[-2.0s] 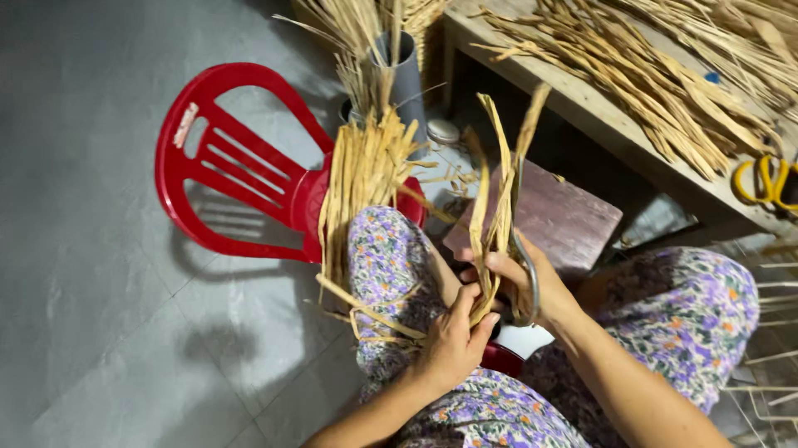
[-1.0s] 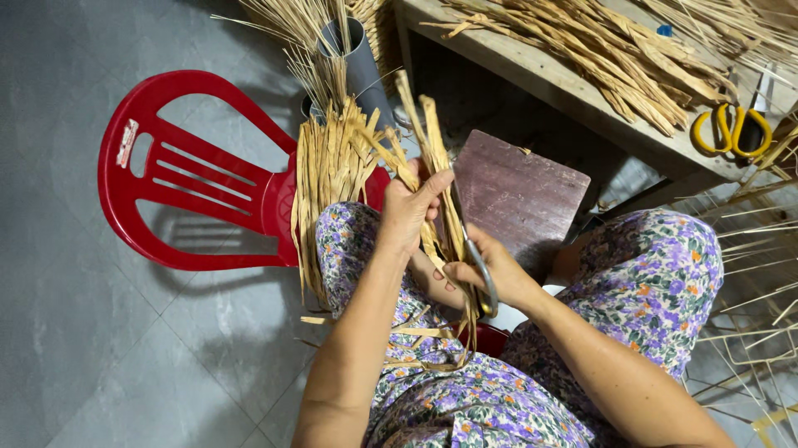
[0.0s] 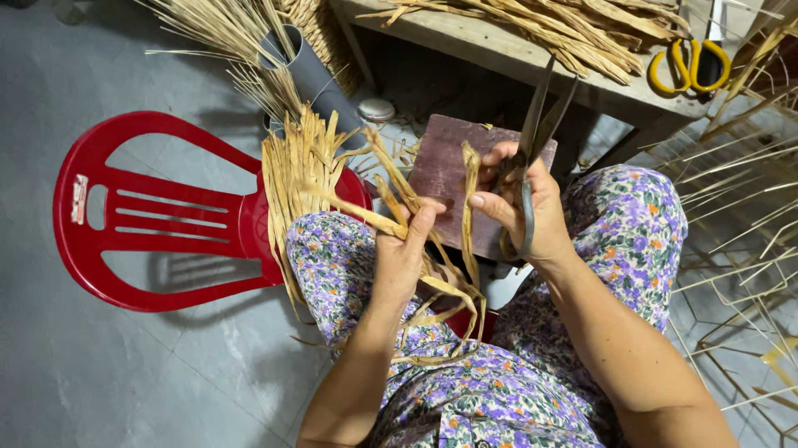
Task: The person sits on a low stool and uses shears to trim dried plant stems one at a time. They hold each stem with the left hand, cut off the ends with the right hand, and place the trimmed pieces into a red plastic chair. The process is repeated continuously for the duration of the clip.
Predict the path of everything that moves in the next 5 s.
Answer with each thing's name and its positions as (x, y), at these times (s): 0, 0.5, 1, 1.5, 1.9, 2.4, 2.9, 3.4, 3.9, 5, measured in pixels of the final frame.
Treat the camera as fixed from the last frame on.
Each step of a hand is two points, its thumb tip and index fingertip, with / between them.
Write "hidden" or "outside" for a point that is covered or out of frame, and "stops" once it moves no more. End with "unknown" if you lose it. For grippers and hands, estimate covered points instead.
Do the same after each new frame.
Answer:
large dark metal shears: (524, 159) (535, 163) (474, 189) (440, 211) (445, 215) (462, 194) (507, 176) (523, 164) (483, 190) (449, 215)
bunch of dried plant stems: (430, 249) (440, 257) (418, 250) (406, 256) (410, 255) (417, 254) (443, 255) (432, 258) (424, 252) (407, 252)
left hand: (433, 211)/(442, 212) (470, 227)/(460, 216) (423, 203)/(417, 197) (412, 208)/(407, 205) (419, 205)/(414, 203) (427, 210)/(426, 204) (466, 230)/(451, 234) (446, 221)/(440, 205) (422, 206)/(429, 204) (406, 203)/(406, 194)
right hand: (475, 198)/(494, 155) (478, 200)/(501, 158) (444, 230)/(465, 169) (416, 251)/(436, 197) (426, 242)/(431, 214) (433, 221)/(442, 192) (459, 208)/(479, 169) (477, 202)/(489, 169) (448, 221)/(460, 177) (429, 244)/(442, 213)

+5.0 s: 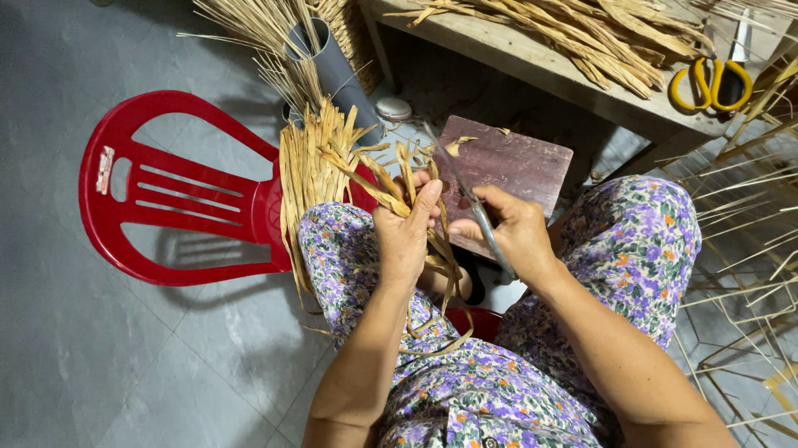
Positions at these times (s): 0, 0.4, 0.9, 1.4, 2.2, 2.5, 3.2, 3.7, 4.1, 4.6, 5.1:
large dark metal shears: (473, 202) (508, 190) (522, 176) (543, 154) (464, 196) (466, 200) (477, 196) (471, 195) (477, 196) (479, 191) (461, 207)
bunch of dried plant stems: (430, 234) (433, 231) (465, 232) (455, 234) (435, 233) (437, 232) (445, 231) (435, 231) (431, 233) (436, 237) (429, 232)
left hand: (433, 186)/(432, 179) (448, 193)/(453, 184) (489, 223)/(479, 197) (453, 212)/(462, 205) (437, 196)/(429, 187) (442, 197)/(435, 185) (454, 203)/(446, 195) (445, 199)/(444, 197) (444, 200)/(441, 185) (455, 212)/(443, 183) (448, 191)/(441, 183)
right hand: (452, 228)/(466, 199) (469, 210)/(485, 176) (480, 201)/(496, 169) (498, 189)/(508, 156) (441, 227)/(457, 185) (442, 226)/(457, 191) (456, 210)/(460, 205) (444, 226)/(453, 195) (444, 227)/(454, 192) (450, 224)/(454, 202) (438, 239)/(435, 207)

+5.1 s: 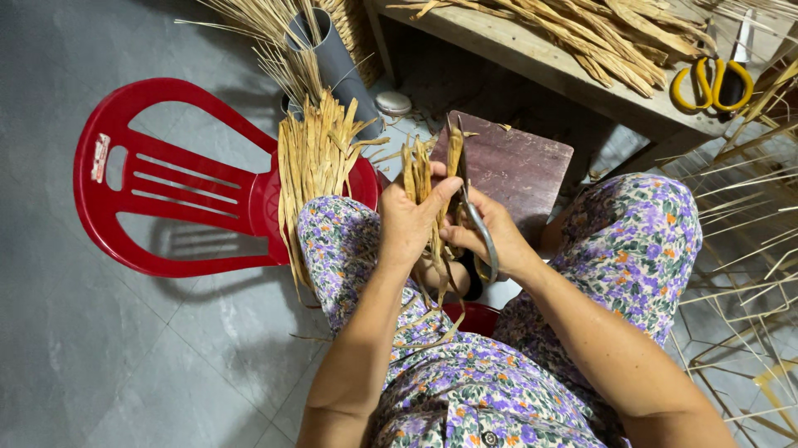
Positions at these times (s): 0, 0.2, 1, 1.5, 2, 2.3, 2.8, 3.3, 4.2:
large dark metal shears: (465, 199) (475, 190) (481, 193) (459, 189) (573, 149) (520, 170) (434, 277) (427, 299) (438, 227)
bunch of dried plant stems: (433, 224) (418, 222) (396, 231) (441, 218) (527, 169) (467, 206) (349, 216) (327, 235) (357, 262)
left hand: (453, 183)/(445, 175) (432, 176)/(426, 168) (416, 186)/(408, 176) (445, 169)/(452, 174) (483, 230)/(508, 231) (404, 167)/(419, 170) (278, 139)/(299, 130) (278, 150)/(292, 133) (367, 233)/(395, 231)
right hand: (441, 232)/(438, 199) (448, 220)/(450, 188) (465, 220)/(473, 193) (436, 236)/(449, 190) (518, 172)/(539, 140) (477, 221)/(487, 184) (443, 300)/(423, 283) (456, 315)/(421, 299) (449, 260)/(426, 231)

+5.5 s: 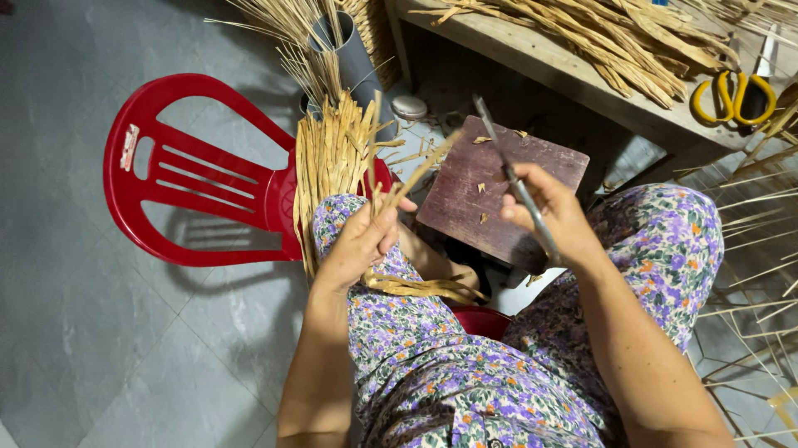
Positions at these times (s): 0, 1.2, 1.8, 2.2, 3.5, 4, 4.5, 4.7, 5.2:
large dark metal shears: (512, 178) (490, 192) (469, 221) (470, 218) (497, 64) outside (577, 45) (554, 83) (500, 171)
bunch of dried plant stems: (374, 249) (366, 253) (385, 248) (387, 249) (361, 129) hidden hidden hidden hidden
left hand: (392, 211)/(410, 210) (360, 218)/(390, 221) (397, 218)/(421, 226) (406, 217)/(428, 224) (267, 141)/(277, 113) (424, 168)/(426, 156) (385, 135)/(389, 124) (297, 145)/(296, 138) (301, 174)/(293, 177)
right hand: (497, 213)/(499, 180) (485, 227)/(477, 207) (465, 254)/(457, 225) (462, 250)/(458, 220) (515, 95)/(514, 62) outside unknown

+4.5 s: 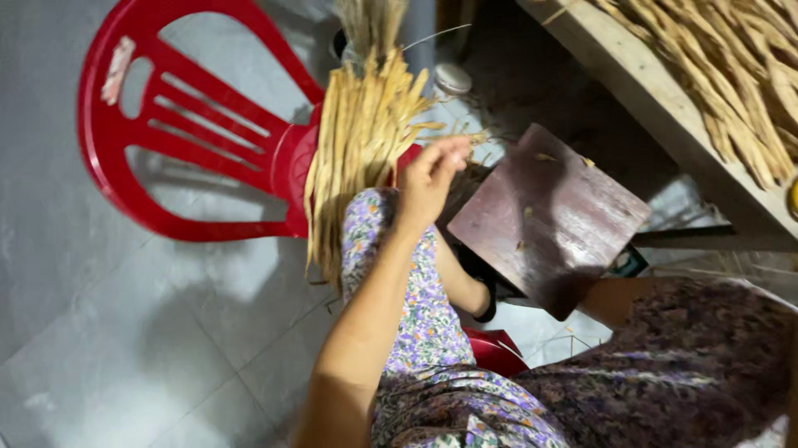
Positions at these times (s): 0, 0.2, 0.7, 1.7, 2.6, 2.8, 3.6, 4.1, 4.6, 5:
large dark metal shears: (733, 113) (685, 150) (584, 230) (758, 262) (621, 276) (605, 274) (624, 277) (607, 288) (608, 291) (595, 289)
long dried plant stem: hidden hidden (329, 161) (603, 306) (563, 326) (545, 325) (507, 336) (548, 341) (567, 351) (566, 353)
left hand: (461, 147)/(468, 133) (345, 122)/(345, 112) (333, 149)/(323, 149) (551, 321)/(565, 292) (585, 266)/(584, 248) (570, 257)/(572, 245) (556, 271)/(564, 260) (567, 259)/(560, 243) (584, 263)/(575, 253) (585, 265)/(573, 254)

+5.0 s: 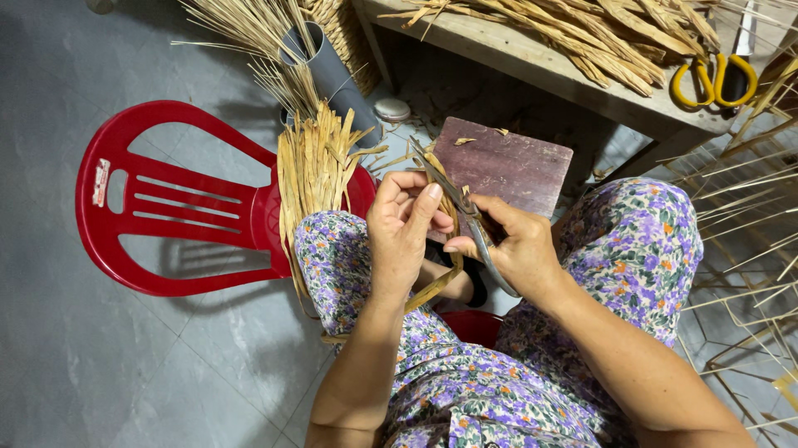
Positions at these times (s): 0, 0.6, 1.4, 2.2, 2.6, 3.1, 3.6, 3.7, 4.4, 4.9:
large dark metal shears: (468, 209) (557, 155) (595, 118) (452, 238) (408, 280) (451, 197) (462, 194) (465, 193) (478, 190) (480, 177)
long dried plant stem: (454, 264) (468, 225) (457, 239) (384, 314) (336, 294) (306, 220) hidden hidden hidden hidden
flat pale dried plant stem: hidden hidden hidden hidden hidden hidden hidden hidden (278, 203) (251, 192)
left hand: (435, 189)/(431, 186) (505, 270)/(512, 255) (306, 247)/(327, 227) (384, 253)/(407, 253) (229, 263)/(264, 252) (217, 250)/(218, 216) (277, 232)/(273, 219) (278, 222)/(274, 213) (278, 207)/(276, 207) (261, 193)/(254, 190)
right hand: (449, 246)/(466, 201) (513, 178)/(525, 169) (554, 150)/(600, 115) (443, 263)/(440, 235) (407, 315)/(398, 270) (451, 202)/(446, 184) outside outside (484, 219)/(475, 194) (473, 207)/(473, 179)

